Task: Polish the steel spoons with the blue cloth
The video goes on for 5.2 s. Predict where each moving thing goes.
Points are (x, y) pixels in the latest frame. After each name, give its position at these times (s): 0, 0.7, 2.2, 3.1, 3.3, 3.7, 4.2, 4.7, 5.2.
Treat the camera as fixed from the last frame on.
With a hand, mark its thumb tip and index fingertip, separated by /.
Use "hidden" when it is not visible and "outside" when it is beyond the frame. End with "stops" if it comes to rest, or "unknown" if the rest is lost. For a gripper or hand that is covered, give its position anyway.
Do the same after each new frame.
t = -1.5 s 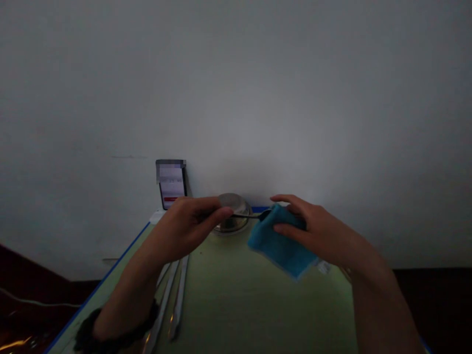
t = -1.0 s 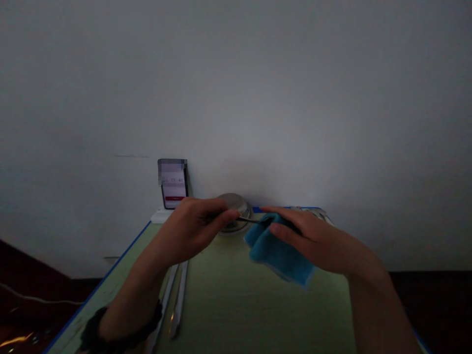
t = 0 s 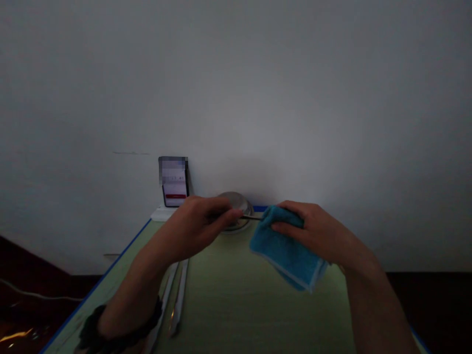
blue cloth: (286, 248) (276, 253) (261, 200) (266, 216) (252, 236) (291, 191) (298, 195) (251, 241) (254, 251)
steel spoon: (249, 217) (238, 222) (280, 183) (291, 252) (290, 262) (274, 242) (271, 230) (251, 208) (241, 205)
left hand: (240, 215)/(227, 227) (230, 224)/(217, 237) (257, 226)/(260, 225) (230, 209)/(229, 217) (237, 205)/(239, 205) (232, 218)/(225, 233) (264, 242)/(255, 251) (232, 204)/(237, 199) (212, 191)/(211, 190)
right hand: (274, 224)/(270, 219) (267, 232)/(264, 227) (277, 192)/(263, 192) (270, 195)/(270, 198) (252, 215)/(251, 210) (302, 180)/(296, 172) (301, 185)/(291, 182) (254, 216)/(249, 217) (250, 222)/(252, 230)

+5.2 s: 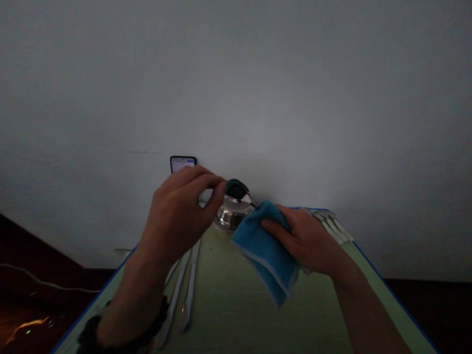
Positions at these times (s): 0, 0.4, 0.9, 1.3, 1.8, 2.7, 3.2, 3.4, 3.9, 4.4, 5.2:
blue cloth: (267, 251) (293, 258) (279, 270) (307, 272) (301, 284) (287, 275) (302, 276) (297, 279) (302, 270) (293, 278) (328, 280)
steel spoon: (254, 205) (268, 218) (260, 225) (273, 232) (264, 235) (266, 220) (269, 230) (267, 232) (269, 225) (270, 227) (272, 229)
left hand: (227, 190)/(225, 189) (238, 212)/(236, 213) (258, 230)/(250, 239) (241, 222)/(230, 236) (251, 260)/(261, 225) (258, 220)/(243, 229) (243, 211)/(236, 216) (253, 214)/(253, 215) (243, 202)/(239, 209) (276, 212)/(262, 229) (240, 196)/(229, 217)
right hand: (263, 222)/(264, 230) (283, 230)/(285, 237) (271, 241)/(273, 245) (289, 244)/(290, 249) (280, 248)/(278, 251) (275, 245)/(272, 247) (285, 248)/(283, 248) (282, 249)/(283, 251) (286, 243)/(286, 246) (274, 239)/(285, 250) (304, 240)/(300, 248)

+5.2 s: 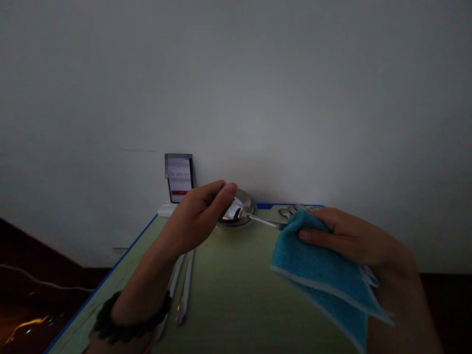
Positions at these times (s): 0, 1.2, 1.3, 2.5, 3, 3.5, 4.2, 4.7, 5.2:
blue cloth: (324, 272) (259, 291) (259, 294) (274, 244) (269, 267) (271, 265) (275, 262) (297, 239) (278, 254)
steel spoon: (268, 223) (238, 243) (239, 247) (261, 307) (258, 320) (269, 274) (259, 263) (265, 272) (268, 282)
left hand: (236, 190)/(224, 211) (245, 248)/(248, 246) (245, 250)/(247, 248) (273, 285)/(270, 296) (271, 292)/(271, 298) (271, 284)/(275, 297) (261, 269)/(266, 279) (266, 277)/(268, 291) (271, 288)/(271, 303)
right hand: (300, 234)/(297, 242) (258, 260)/(259, 271) (258, 262)/(258, 272) (302, 244)/(277, 242) (274, 271)/(270, 255) unknown

